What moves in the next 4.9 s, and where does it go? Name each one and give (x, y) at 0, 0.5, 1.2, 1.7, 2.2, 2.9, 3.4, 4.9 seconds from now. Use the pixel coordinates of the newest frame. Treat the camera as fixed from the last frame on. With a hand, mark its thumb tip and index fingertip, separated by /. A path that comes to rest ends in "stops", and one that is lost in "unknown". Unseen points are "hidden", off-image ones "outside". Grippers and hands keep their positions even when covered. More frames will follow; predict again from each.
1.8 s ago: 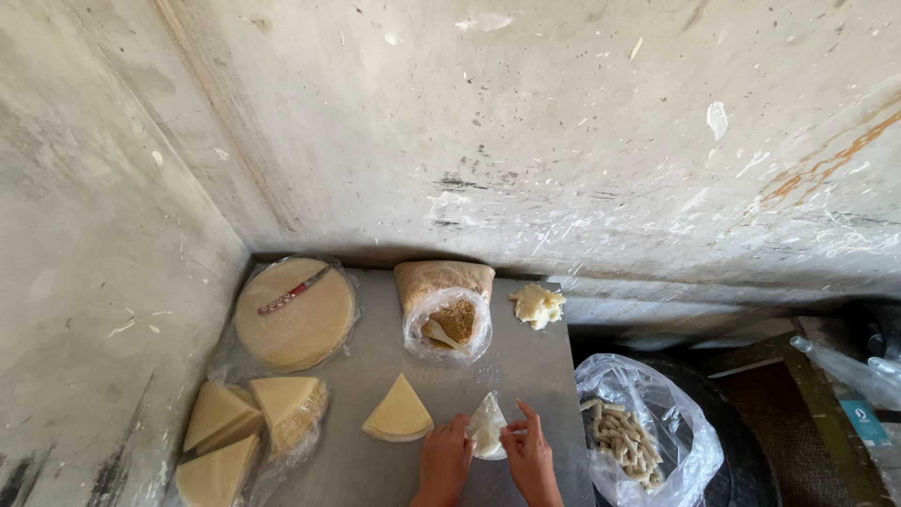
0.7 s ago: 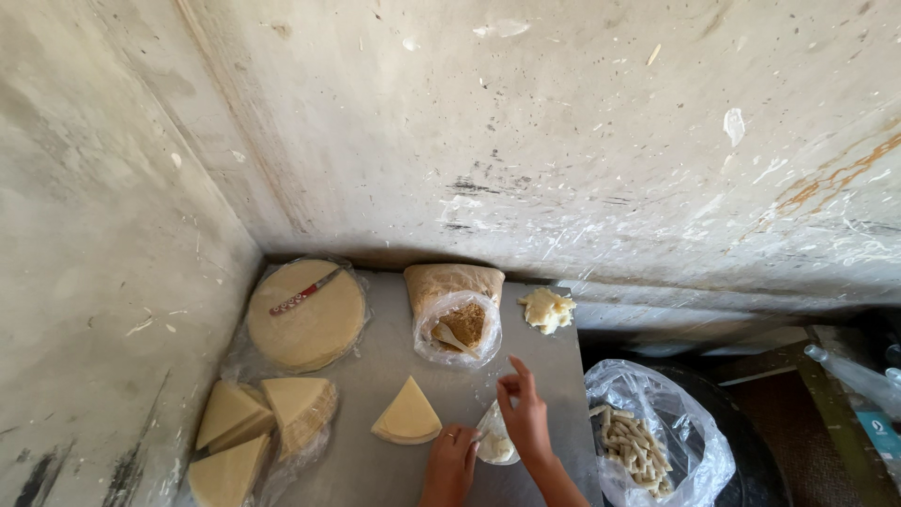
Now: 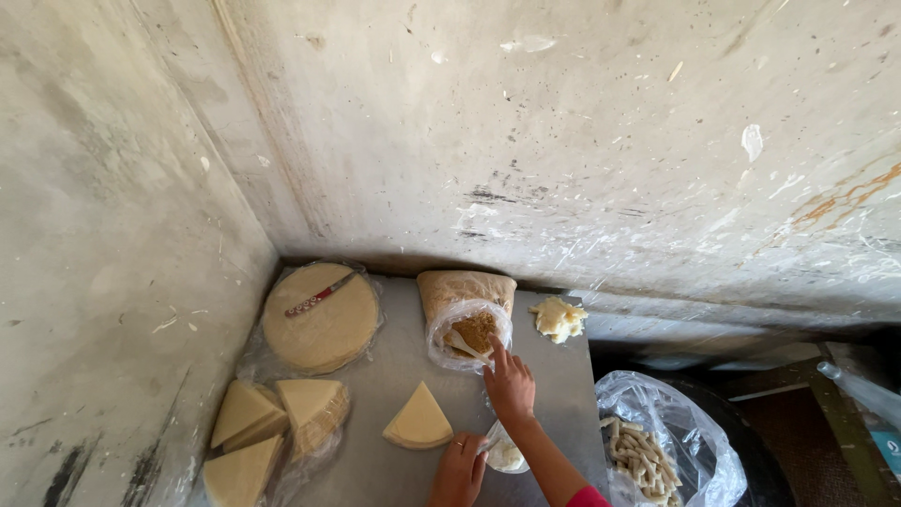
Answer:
small translucent plastic spoon: (465, 346) (459, 345) (463, 347) (479, 335) (492, 339) (483, 355) (477, 358) (502, 393)
left hand: (484, 453)/(484, 440) (481, 447)/(480, 433) (467, 378)/(473, 379) (472, 347)/(480, 348) (470, 343)/(475, 341) (478, 381)/(465, 373) (473, 453)/(467, 436) (476, 455)/(475, 447)
right hand: (488, 368)/(494, 336) (500, 355)/(531, 331) (487, 357)/(501, 325) (504, 354)/(526, 325) (515, 354)/(537, 323) (510, 359)/(521, 327) (488, 364)/(501, 333) (535, 415)/(559, 388)

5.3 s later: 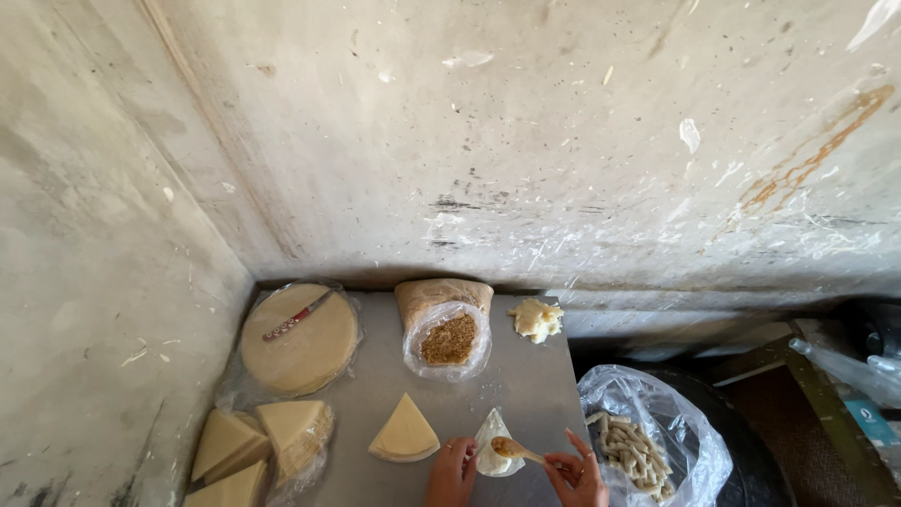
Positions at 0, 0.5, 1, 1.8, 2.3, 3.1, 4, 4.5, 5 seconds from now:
small translucent plastic spoon: (515, 449) (507, 452) (501, 393) (454, 355) stops
thin triangular pastry wrapper: (496, 446) (496, 444) (495, 445) (495, 444) (494, 443) (495, 433) stops
left hand: (474, 460)/(473, 447) (470, 457)/(467, 443) (472, 456)/(462, 448) (487, 460)/(469, 449) (481, 463)/(467, 437) (484, 452)/(481, 447) (489, 449)/(482, 445) (485, 441)/(480, 436) (482, 439)/(472, 429)
right hand: (548, 464)/(572, 430) (545, 472)/(553, 444) (533, 411)/(554, 388) (523, 460)/(539, 421) (515, 452)/(542, 419) (499, 460)/(509, 425) (502, 451)/(509, 422) (498, 452)/(507, 420) (498, 442)/(500, 415)

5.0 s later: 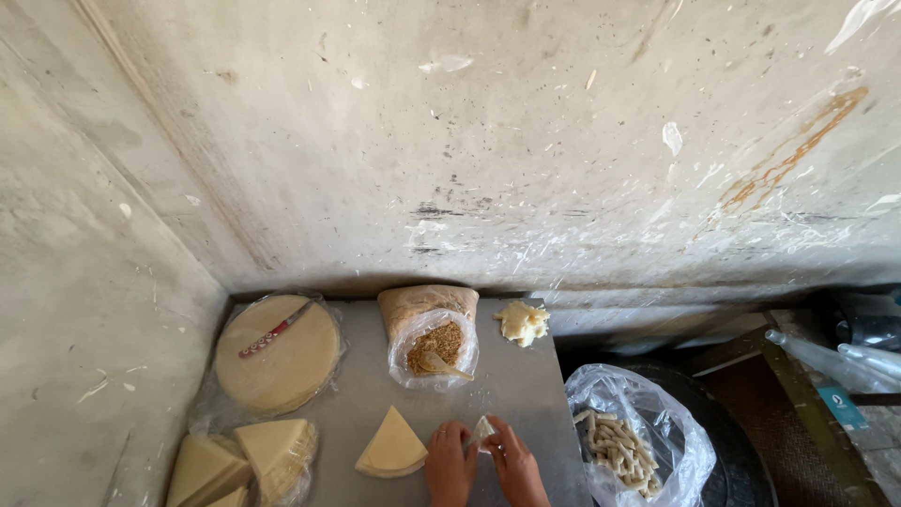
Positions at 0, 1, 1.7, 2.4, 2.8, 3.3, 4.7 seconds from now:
thin triangular pastry wrapper: (483, 434) (486, 411) hidden hidden hidden hidden hidden
thin triangular pastry wrapper: hidden (395, 442) (395, 442) (397, 430) (398, 425) (521, 422) (486, 430)
left hand: (476, 445)/(465, 436) (380, 456)/(349, 447) (359, 455)/(332, 443) (376, 458)/(360, 443) (373, 457)/(362, 445) (369, 463)/(365, 462) (468, 440)/(463, 429)
right hand: (492, 447)/(493, 419) (495, 422)/(496, 376) (568, 428)/(577, 416) (381, 449)/(384, 410) (380, 444)/(384, 408) (527, 406)/(541, 394) (557, 363)/(539, 328)

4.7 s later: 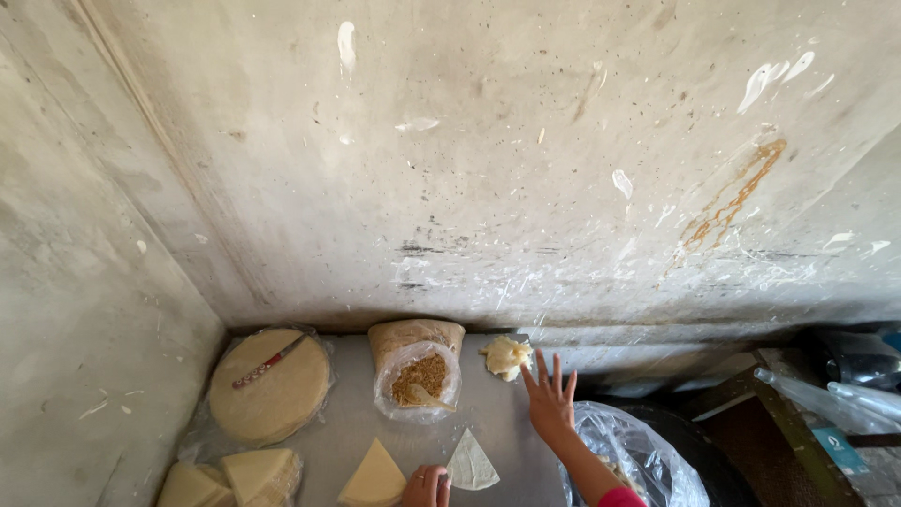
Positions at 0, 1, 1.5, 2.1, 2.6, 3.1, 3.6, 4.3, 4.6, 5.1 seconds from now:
right hand: (544, 397)/(525, 362) (547, 392)/(525, 361) (543, 388)/(518, 352) (544, 398)/(527, 375) (498, 457)/(471, 425) (499, 458)/(471, 427) (519, 440)/(477, 416) (468, 402)/(465, 380) (439, 399)/(446, 372) (415, 408)/(432, 376)

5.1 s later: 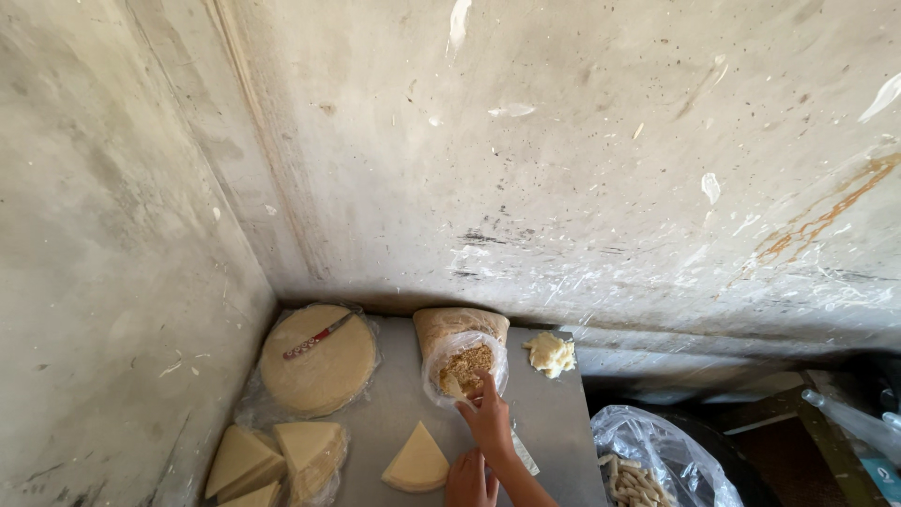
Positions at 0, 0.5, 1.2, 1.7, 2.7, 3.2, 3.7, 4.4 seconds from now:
small translucent plastic spoon: (456, 390) (465, 383) (493, 406) (523, 470) (471, 386) stops
thin triangular pastry wrapper: (522, 453) (522, 453) (522, 453) (515, 452) (515, 451) (511, 446) (512, 440) (511, 436)
left hand: (497, 468)/(488, 452) (498, 468)/(491, 444) (499, 470)/(489, 453) (493, 473)/(484, 451) (497, 483)/(497, 470) (498, 472)/(495, 467) (495, 459)/(494, 456) (497, 454)/(493, 449)
right hand: (457, 402)/(475, 372) (473, 393)/(491, 373) (513, 420)/(530, 406) (543, 481)/(554, 460) (527, 465)/(535, 429) (508, 484)/(526, 435) (507, 458)/(514, 419) (510, 455)/(517, 429)

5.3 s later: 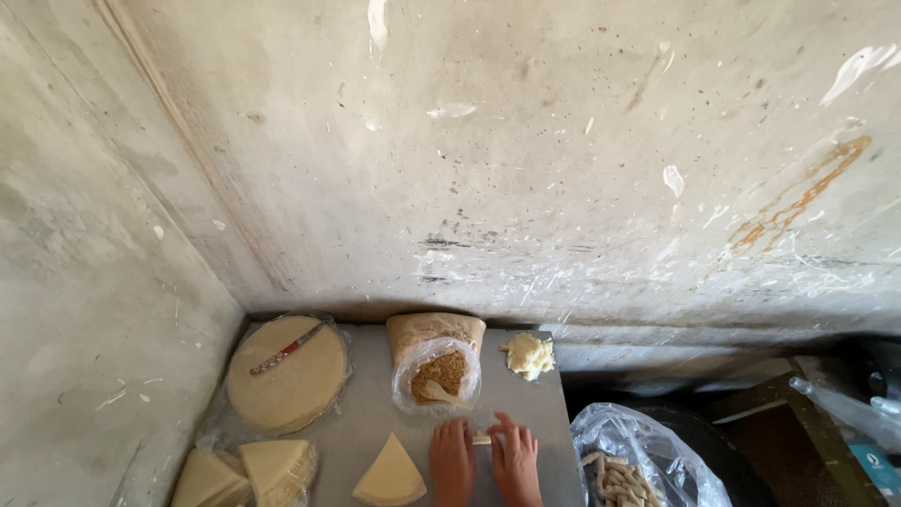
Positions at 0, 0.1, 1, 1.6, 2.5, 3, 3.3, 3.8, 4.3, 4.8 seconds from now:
thin triangular pastry wrapper: hidden hidden (394, 479) (397, 450) (490, 434) (465, 474) (509, 433) (473, 464) stops
thin triangular pastry wrapper: hidden hidden hidden hidden hidden (456, 481) (428, 473) (427, 488) (447, 499) (456, 506)
left hand: (470, 429)/(467, 425) (466, 442)/(462, 434) (373, 488)/(351, 473) (381, 484)/(365, 467) (386, 484)/(379, 473) (446, 466)/(465, 458) (403, 474)/(421, 468) (432, 486)/(425, 465) (448, 490)/(444, 479) (455, 498)/(453, 486)
right hand: (495, 437)/(498, 412) (498, 448)/(495, 416) (654, 474)/(685, 462) (381, 484)/(383, 442) (509, 428)/(513, 412) (485, 460)/(493, 438) (538, 425)/(543, 413) (499, 460)/(499, 439) (456, 499)/(465, 457) (464, 505)/(469, 465)

